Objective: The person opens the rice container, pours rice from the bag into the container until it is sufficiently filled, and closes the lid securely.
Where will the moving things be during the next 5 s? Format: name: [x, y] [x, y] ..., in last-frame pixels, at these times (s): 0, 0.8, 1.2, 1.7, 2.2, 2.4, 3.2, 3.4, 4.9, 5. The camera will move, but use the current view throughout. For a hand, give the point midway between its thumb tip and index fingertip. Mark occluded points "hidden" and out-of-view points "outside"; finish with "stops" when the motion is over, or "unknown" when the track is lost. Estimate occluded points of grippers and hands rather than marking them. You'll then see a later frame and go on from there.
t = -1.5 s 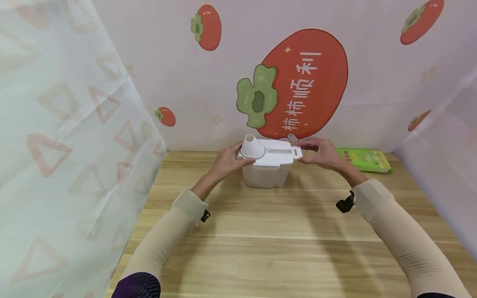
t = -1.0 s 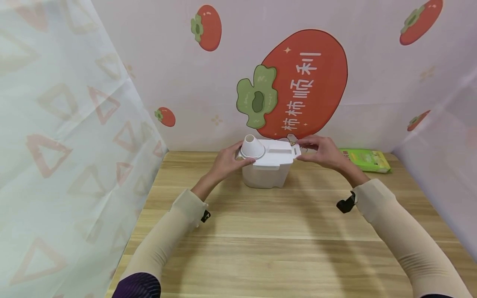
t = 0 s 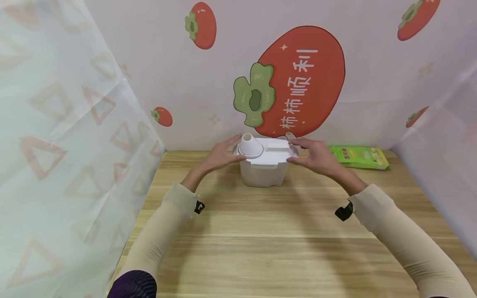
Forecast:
translucent plastic rice container: [263, 174] [264, 174] [263, 174] [264, 174] [263, 175] [263, 174] [263, 175] [262, 176] [254, 181] [254, 182]
left hand: [244, 146] [248, 149] [247, 150] [249, 153] [245, 151] [241, 143] [253, 139] [252, 140] [244, 141] [246, 141]
right hand: [290, 152] [288, 147] [287, 142] [283, 135] [281, 135] [280, 136] [281, 150] [281, 147] [272, 148] [271, 151]

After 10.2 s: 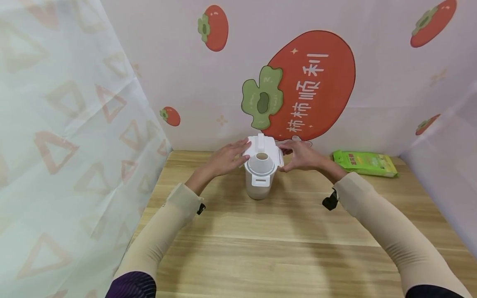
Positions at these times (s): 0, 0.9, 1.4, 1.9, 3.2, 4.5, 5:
right hand: [276, 160] [282, 163] [280, 160] [277, 161] [281, 169] [271, 177] [265, 177]

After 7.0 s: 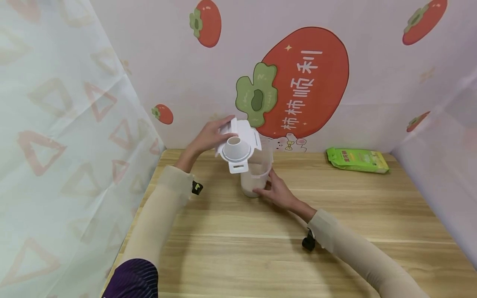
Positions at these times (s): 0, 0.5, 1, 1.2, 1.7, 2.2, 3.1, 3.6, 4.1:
white lid with measuring cup: [238, 143] [215, 146] [203, 156] [198, 159] [193, 167] [190, 171] stops
left hand: [235, 126] [212, 130] [199, 141] [195, 145] [192, 154] [191, 158] [190, 158] [192, 149] [203, 146]

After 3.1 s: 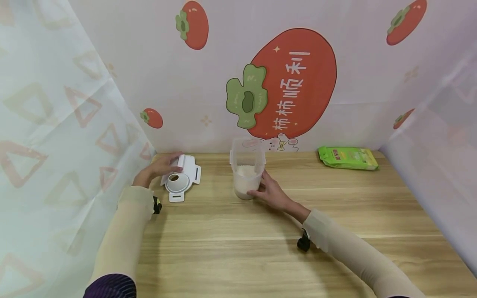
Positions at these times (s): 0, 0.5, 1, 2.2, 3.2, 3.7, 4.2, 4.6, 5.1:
left hand: [181, 161] [183, 152] [195, 149] [225, 153] [240, 159] [244, 161] stops
right hand: [251, 178] [250, 178] [252, 178] [273, 171] [304, 156] [326, 152] [338, 156] [342, 159] [347, 161]

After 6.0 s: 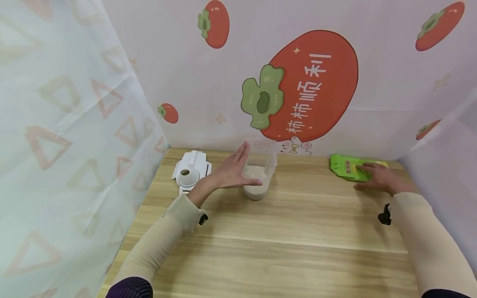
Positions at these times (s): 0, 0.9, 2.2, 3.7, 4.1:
green rice bag: [359, 170] [354, 178] [351, 180] stops
right hand: [360, 178] [355, 187] [363, 183] [360, 186] [360, 187]

